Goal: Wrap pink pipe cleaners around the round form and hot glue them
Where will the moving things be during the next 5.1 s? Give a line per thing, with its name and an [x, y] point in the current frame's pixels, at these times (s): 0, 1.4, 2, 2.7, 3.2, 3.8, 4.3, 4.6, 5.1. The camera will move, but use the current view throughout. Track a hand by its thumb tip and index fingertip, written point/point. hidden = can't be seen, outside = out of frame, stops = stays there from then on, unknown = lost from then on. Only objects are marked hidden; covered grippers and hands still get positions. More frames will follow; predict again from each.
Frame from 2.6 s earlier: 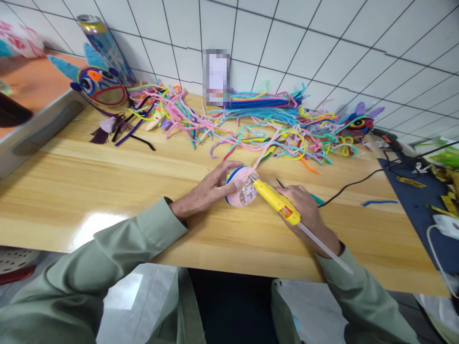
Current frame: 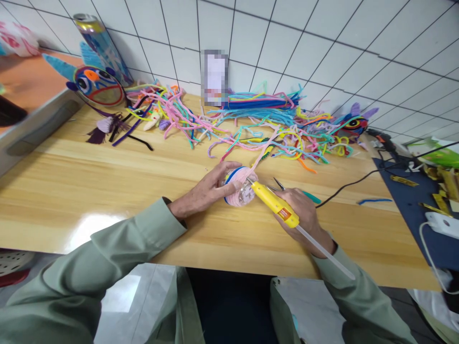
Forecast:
yellow hot glue gun: [276, 204] [276, 203] [273, 208] [340, 186] [340, 190] stops
pink pipe cleaner: [261, 156] [261, 156] [261, 156] [261, 156] [261, 156] [270, 169] [270, 170] [268, 169] [265, 169]
left hand: [241, 184]/[243, 168] [240, 184]/[242, 168] [240, 184]/[243, 168] [244, 193]/[245, 173] [245, 197]/[250, 175] [246, 200]/[251, 177] [243, 198]/[250, 177] [245, 199]/[251, 177] [247, 199]/[252, 181]
right hand: [273, 207]/[268, 198] [273, 205]/[268, 196] [270, 209]/[265, 200] [348, 197]/[349, 186] [270, 187]/[263, 178] [259, 184]/[256, 186] [256, 188]/[256, 185] [257, 191]/[256, 187] [256, 192]/[256, 189]

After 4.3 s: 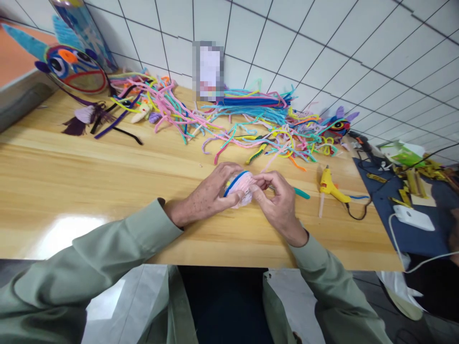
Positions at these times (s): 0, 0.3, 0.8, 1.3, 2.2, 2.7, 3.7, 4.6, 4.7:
pink pipe cleaner: [267, 166] [265, 165] [262, 165] [263, 166] [267, 166] [262, 168] [255, 165] stops
right hand: [251, 184]/[251, 181] [252, 187]/[252, 183] [252, 188]/[252, 185] [251, 188]/[252, 185] [249, 187]/[250, 183] [252, 191]/[245, 182] [249, 196]/[242, 184] stops

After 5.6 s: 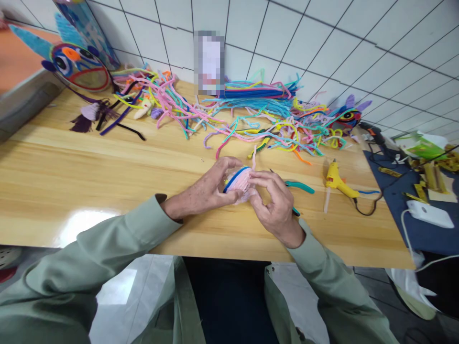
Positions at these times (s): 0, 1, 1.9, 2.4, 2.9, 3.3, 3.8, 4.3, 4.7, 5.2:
pink pipe cleaner: [254, 159] [267, 166] [261, 167] [262, 166] [261, 167] [260, 167] [256, 167] [265, 164] stops

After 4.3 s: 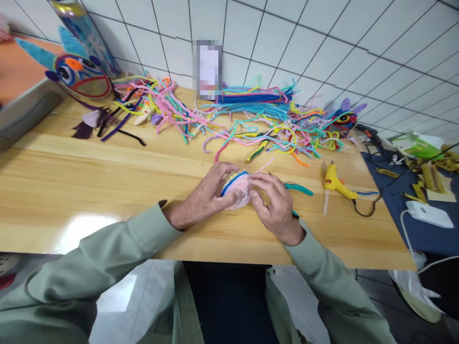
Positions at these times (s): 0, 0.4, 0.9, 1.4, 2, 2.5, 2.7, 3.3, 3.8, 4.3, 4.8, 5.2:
pink pipe cleaner: [263, 167] [261, 168] [259, 167] [260, 168] [260, 174] [261, 174] [260, 174] [261, 174] [262, 174] [265, 173] [255, 147] [255, 147]
left hand: [237, 192]/[241, 172] [238, 191]/[240, 172] [239, 192]/[240, 171] [241, 187]/[235, 175] [239, 189]/[233, 172] [239, 188]/[233, 171] [238, 187]/[233, 170] [239, 188]/[235, 171] [239, 187]/[236, 168] [238, 186]/[238, 169] [233, 183]/[233, 166] [237, 184]/[236, 168]
right hand: [252, 190]/[246, 181] [253, 190]/[244, 182] [250, 192]/[244, 180] [247, 195]/[241, 185] [250, 192]/[245, 184] [250, 192]/[243, 181] [249, 193]/[242, 182] [247, 192]/[241, 181] [247, 192]/[240, 181] [249, 191]/[244, 178] [294, 174]/[291, 163] [336, 190]/[332, 179]

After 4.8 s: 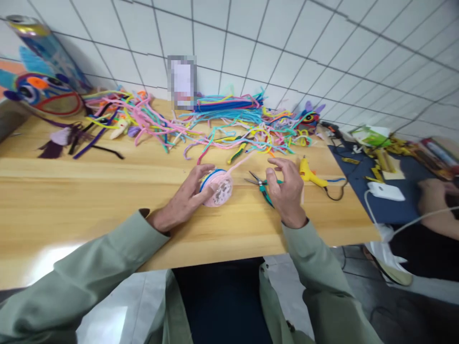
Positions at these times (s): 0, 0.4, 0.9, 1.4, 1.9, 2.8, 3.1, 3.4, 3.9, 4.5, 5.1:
round form wrapped in pink and blue pipe cleaners: [216, 187] [218, 187] [218, 183] [213, 177] stops
yellow hot glue gun: [307, 173] [305, 171] [308, 167] [282, 173] [252, 191] [247, 192] stops
left hand: [216, 184]/[216, 169] [220, 185]/[218, 170] [215, 179]/[215, 166] [210, 173]/[208, 160] [213, 176]/[211, 163] stops
right hand: [270, 170]/[267, 161] [312, 181]/[308, 172] [311, 173]/[312, 169] [276, 177]/[274, 165] [251, 194]/[241, 181] [248, 193]/[241, 186] [248, 194]/[241, 186] [249, 193]/[242, 185] [247, 195]/[240, 187] stops

